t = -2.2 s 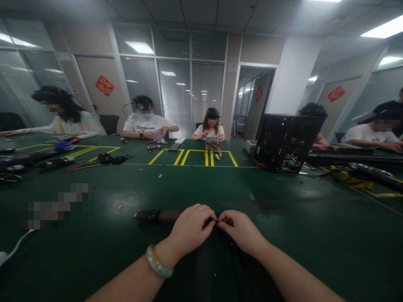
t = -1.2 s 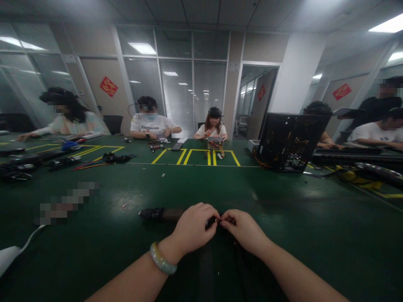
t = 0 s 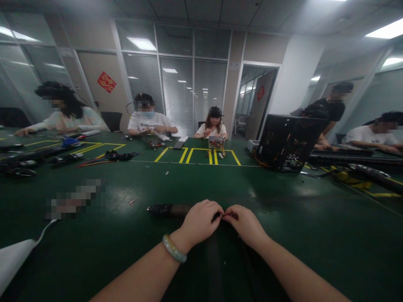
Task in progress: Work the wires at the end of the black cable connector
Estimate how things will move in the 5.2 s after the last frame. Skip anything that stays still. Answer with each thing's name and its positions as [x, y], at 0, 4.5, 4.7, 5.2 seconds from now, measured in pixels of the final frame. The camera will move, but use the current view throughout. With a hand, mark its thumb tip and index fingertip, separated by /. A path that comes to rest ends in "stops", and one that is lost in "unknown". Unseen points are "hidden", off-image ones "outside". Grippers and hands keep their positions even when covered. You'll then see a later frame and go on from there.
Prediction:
left hand: [220, 218]/[223, 215] [223, 227]/[227, 224] stops

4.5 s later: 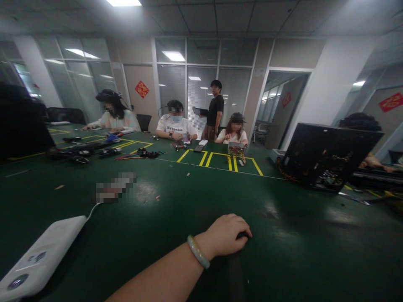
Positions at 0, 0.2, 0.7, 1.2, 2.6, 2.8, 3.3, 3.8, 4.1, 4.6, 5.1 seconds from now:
black cable connector with wires: hidden hidden hidden [323, 229] [201, 220] [200, 218] [199, 218] [199, 218] [202, 210] [202, 214] [202, 218]
left hand: [248, 240]/[252, 238] [247, 240]/[253, 238] [249, 240]/[254, 238] [251, 240]/[256, 235] [242, 228]/[242, 225] [239, 228]/[239, 224] [236, 228]/[233, 221] [228, 230]/[224, 215] [229, 223]/[229, 210] [236, 229]/[237, 224] [234, 233]/[238, 230]

